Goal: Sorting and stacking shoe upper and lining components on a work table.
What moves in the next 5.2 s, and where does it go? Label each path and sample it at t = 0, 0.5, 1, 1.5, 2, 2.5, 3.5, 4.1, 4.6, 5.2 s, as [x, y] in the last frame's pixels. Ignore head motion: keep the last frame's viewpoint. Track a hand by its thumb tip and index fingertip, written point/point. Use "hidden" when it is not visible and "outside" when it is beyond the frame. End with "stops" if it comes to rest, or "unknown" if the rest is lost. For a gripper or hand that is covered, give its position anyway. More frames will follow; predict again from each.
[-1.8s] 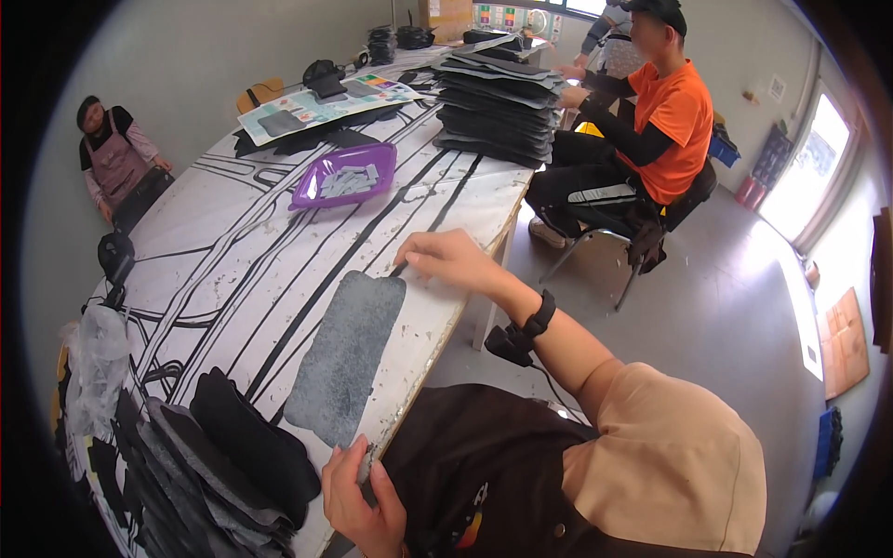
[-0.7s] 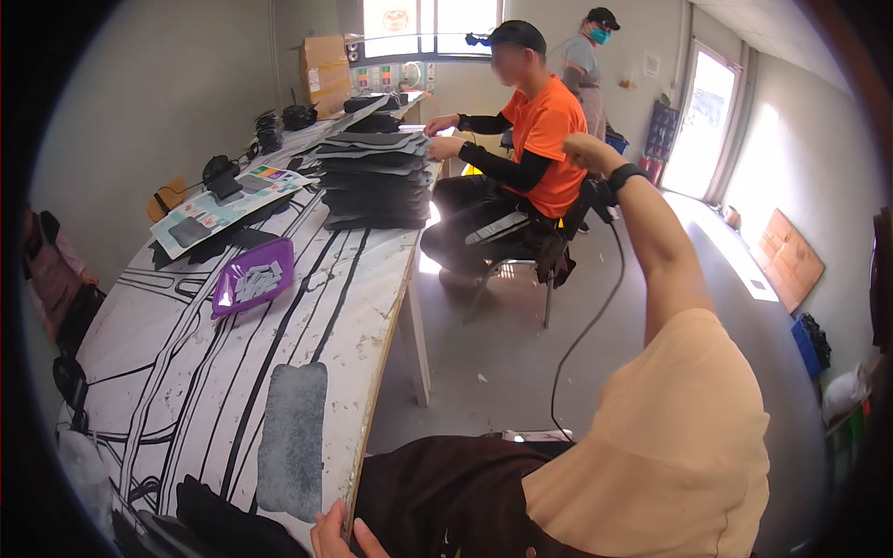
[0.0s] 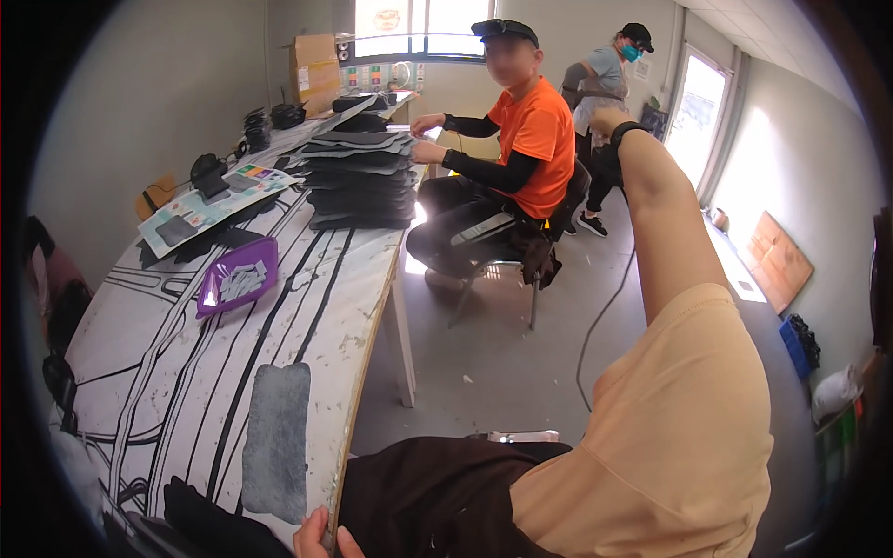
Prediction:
left hand: [341, 530]/[320, 514] [341, 530]/[315, 508] [346, 532]/[322, 511] [328, 532]/[303, 512] [322, 531]/[295, 512] [324, 529]/[295, 511] [332, 532]/[300, 512] [314, 527]/[287, 507] [331, 528]/[300, 510] [296, 532]/[270, 518]
right hand: [593, 119]/[595, 120] [608, 158]/[609, 159] [510, 378]/[498, 374] [358, 384]/[351, 405] [301, 362]/[304, 400] [364, 313]/[351, 276] [525, 186]/[520, 181] [416, 359]/[413, 352] [323, 352]/[320, 351] [322, 347]/[323, 352]

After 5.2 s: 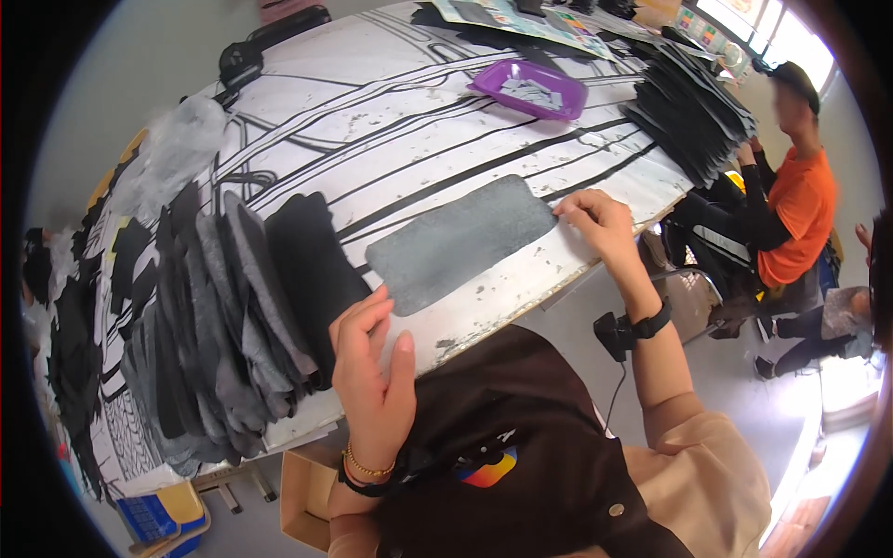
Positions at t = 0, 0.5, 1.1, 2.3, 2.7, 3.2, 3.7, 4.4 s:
left hand: [402, 338]/[389, 306] [395, 338]/[393, 316] [447, 363]/[444, 348] [458, 364]/[455, 349] [451, 361]/[461, 347] [460, 367]/[467, 348] stops
right hand: [568, 206]/[561, 210] [569, 214]/[571, 198] [556, 203]/[561, 191] [565, 209]/[570, 186] [583, 208]/[587, 185] [593, 201]/[594, 181] stops

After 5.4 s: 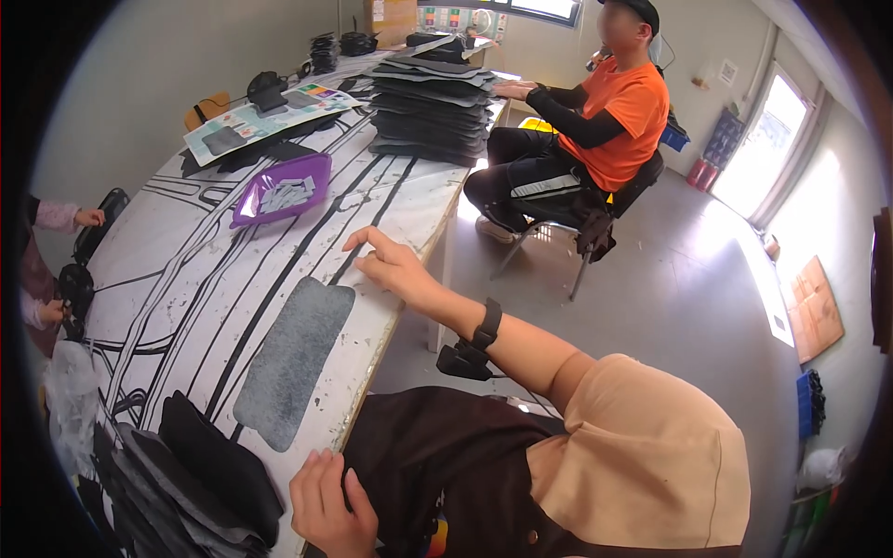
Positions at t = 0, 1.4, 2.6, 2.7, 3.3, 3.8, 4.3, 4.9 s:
stack of black and grey shoe pieces: [181, 488] [181, 488] [181, 488] [181, 488] [181, 488] [181, 488] [185, 525] [192, 528]
left hand: [347, 469]/[339, 457] [356, 462]/[340, 445] [370, 463]/[357, 450] [375, 482]/[365, 470] [182, 557]/[148, 536] outside/[174, 524] outside/[190, 521] outside/[164, 523]
right hand: [358, 265]/[350, 252] [379, 252]/[362, 236] [381, 248]/[367, 231] [379, 248]/[365, 235] [201, 487]/[187, 482] [195, 515]/[184, 503] [211, 502]/[200, 498] [215, 500]/[203, 498]

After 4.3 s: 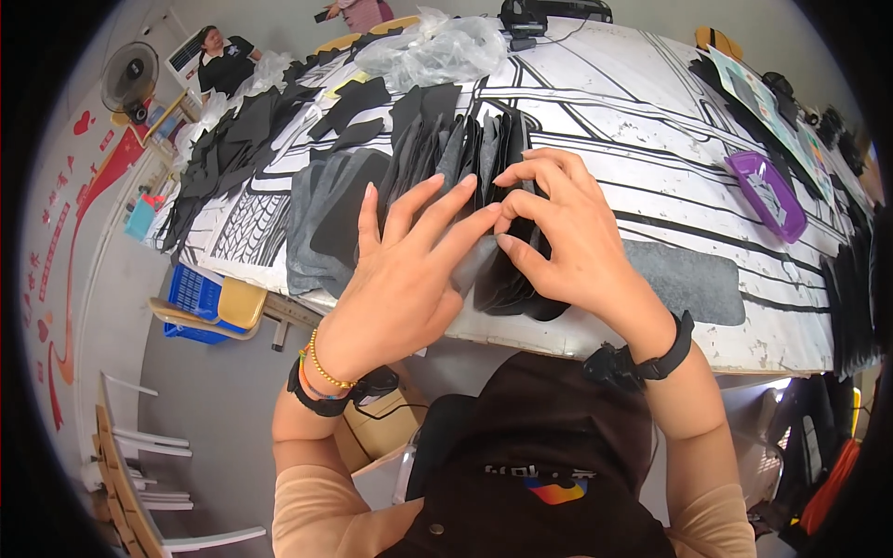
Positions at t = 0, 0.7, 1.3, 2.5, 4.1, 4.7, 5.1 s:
stack of black and grey shoe pieces: [435, 202] [447, 208] [458, 201] [445, 206] [475, 199] [470, 206] [453, 207]
left hand: [428, 281]/[479, 218] [451, 279]/[474, 191] [467, 240]/[517, 165] [441, 234]/[460, 168] [453, 219]/[493, 198] [440, 201]/[455, 179] [418, 202]/[430, 149]
right hand: [513, 238]/[514, 227] [516, 242]/[516, 230] [519, 247]/[519, 238] [532, 238]/[531, 226] [540, 215]/[544, 185] [550, 207]/[552, 180] [585, 193]/[585, 171]

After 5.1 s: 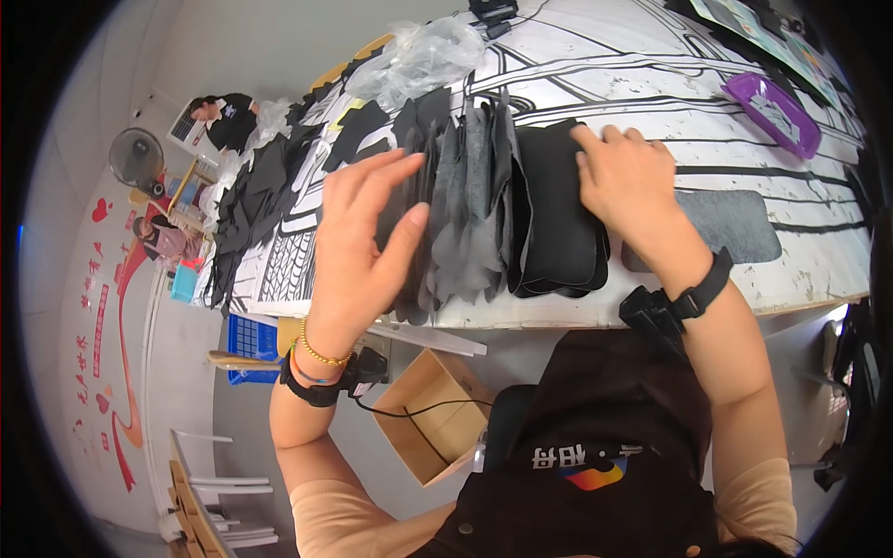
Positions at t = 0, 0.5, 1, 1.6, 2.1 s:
stack of black and grey shoe pieces: [463, 206] [453, 219] [428, 225] [420, 212] [402, 208]
left hand: [418, 212]/[416, 161] [311, 239]/[325, 257] [313, 223]/[337, 233] [330, 207]/[369, 191] [309, 237]/[334, 213]
right hand: [588, 160]/[582, 138] [582, 170]/[593, 167] [566, 159]/[557, 144] [513, 168]/[500, 167] [507, 147]/[483, 154]

